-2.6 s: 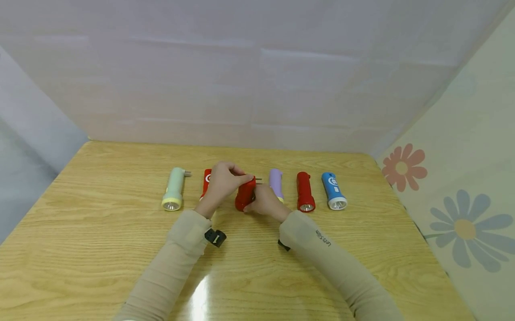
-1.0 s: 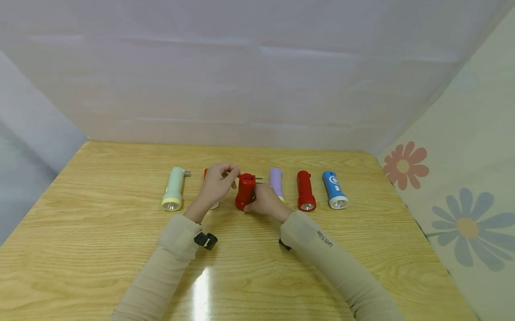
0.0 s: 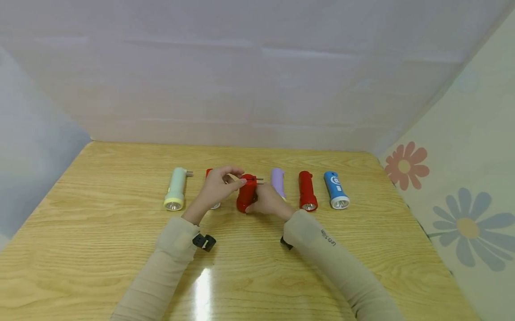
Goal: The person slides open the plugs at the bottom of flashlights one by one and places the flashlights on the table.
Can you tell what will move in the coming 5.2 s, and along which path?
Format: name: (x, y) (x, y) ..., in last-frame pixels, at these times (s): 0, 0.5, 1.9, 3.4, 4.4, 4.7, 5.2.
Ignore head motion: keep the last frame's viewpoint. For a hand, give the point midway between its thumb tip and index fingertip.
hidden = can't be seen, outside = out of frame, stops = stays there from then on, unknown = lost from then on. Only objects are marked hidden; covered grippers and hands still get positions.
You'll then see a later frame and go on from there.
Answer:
left hand: (250, 178) (251, 176) (251, 170) (247, 175) (249, 189) stops
right hand: (250, 203) (252, 204) (252, 207) (253, 191) (252, 187) (251, 185) (251, 183)

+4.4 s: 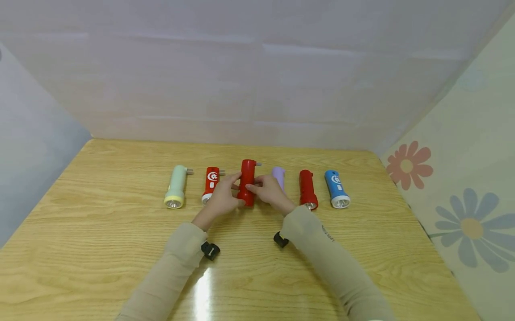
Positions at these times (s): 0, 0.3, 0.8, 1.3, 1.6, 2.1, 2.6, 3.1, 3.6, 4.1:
right hand: (253, 186) (251, 183) (251, 182) (251, 183) (251, 182) (251, 184) (251, 185) (255, 182) (262, 183) (273, 185)

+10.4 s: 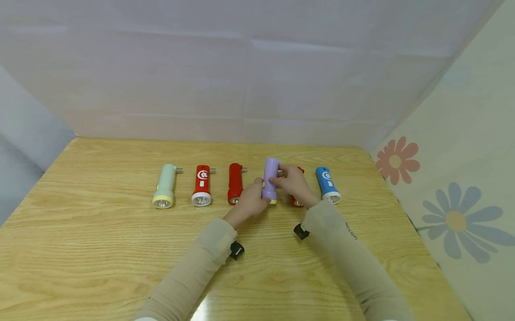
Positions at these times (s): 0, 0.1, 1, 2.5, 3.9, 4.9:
left hand: (271, 189) (271, 190) (273, 191) (270, 181) (271, 167) (271, 165)
right hand: (277, 175) (277, 175) (276, 176) (277, 177) (272, 178) (271, 194)

